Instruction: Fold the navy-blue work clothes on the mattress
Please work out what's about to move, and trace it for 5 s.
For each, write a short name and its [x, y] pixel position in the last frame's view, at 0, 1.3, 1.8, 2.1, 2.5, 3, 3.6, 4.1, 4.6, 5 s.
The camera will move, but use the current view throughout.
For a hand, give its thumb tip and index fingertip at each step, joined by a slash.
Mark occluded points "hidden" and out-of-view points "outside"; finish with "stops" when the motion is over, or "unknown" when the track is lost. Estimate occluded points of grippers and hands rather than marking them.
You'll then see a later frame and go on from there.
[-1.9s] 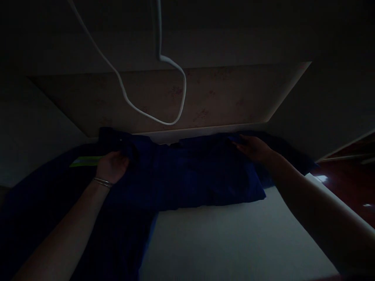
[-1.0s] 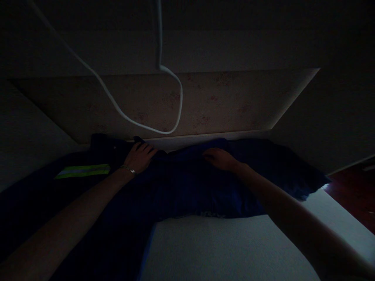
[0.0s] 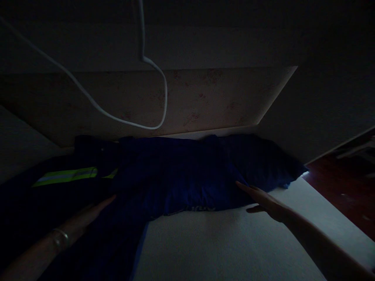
folded navy-blue work garment: [179, 176] [174, 208] [201, 163] [247, 153] [240, 166] [232, 168] [230, 169] [234, 172] [232, 175] [235, 169]
right hand: [239, 183]/[239, 184] [223, 201]/[218, 197] [272, 136]/[270, 134] unknown

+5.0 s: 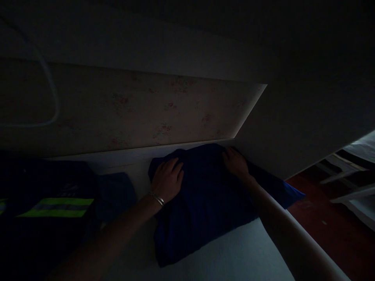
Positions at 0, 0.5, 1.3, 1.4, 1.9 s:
navy work jacket with reflective stripes: [26, 242] [26, 242] [26, 242] [26, 242] outside
left hand: [183, 171]/[184, 164] [190, 206]/[188, 191] outside outside unknown
right hand: [224, 154]/[225, 149] [230, 166]/[228, 162] [195, 199]/[192, 187] [166, 210]/[167, 195] [26, 276]/[35, 276]

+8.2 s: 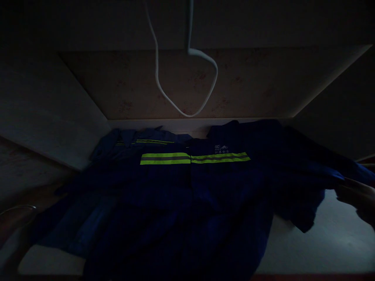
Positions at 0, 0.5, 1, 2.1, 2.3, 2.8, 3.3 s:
navy work jacket with reflective stripes: [187, 207] [188, 205] [189, 203] [193, 203] [192, 204] [191, 202] [192, 194]

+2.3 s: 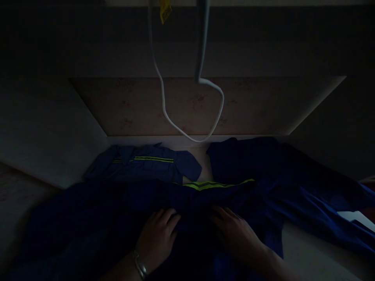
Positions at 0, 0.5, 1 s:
navy work jacket with reflective stripes: [193, 233] [192, 231] [193, 221]
left hand: [174, 230]/[183, 217] [172, 163]/[173, 166] [175, 151]/[172, 158]
right hand: [216, 233]/[205, 218] [230, 179]/[225, 176] [219, 158]/[218, 149]

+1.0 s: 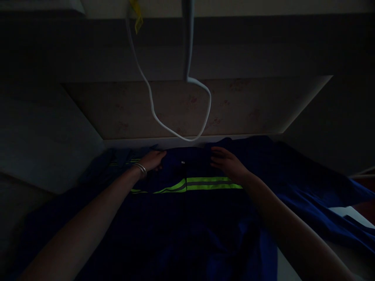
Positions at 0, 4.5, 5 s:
navy work jacket with reflective stripes: [187, 222] [176, 233] [178, 234]
right hand: [213, 159]/[211, 150] [150, 256]/[145, 221] [208, 208]/[190, 190]

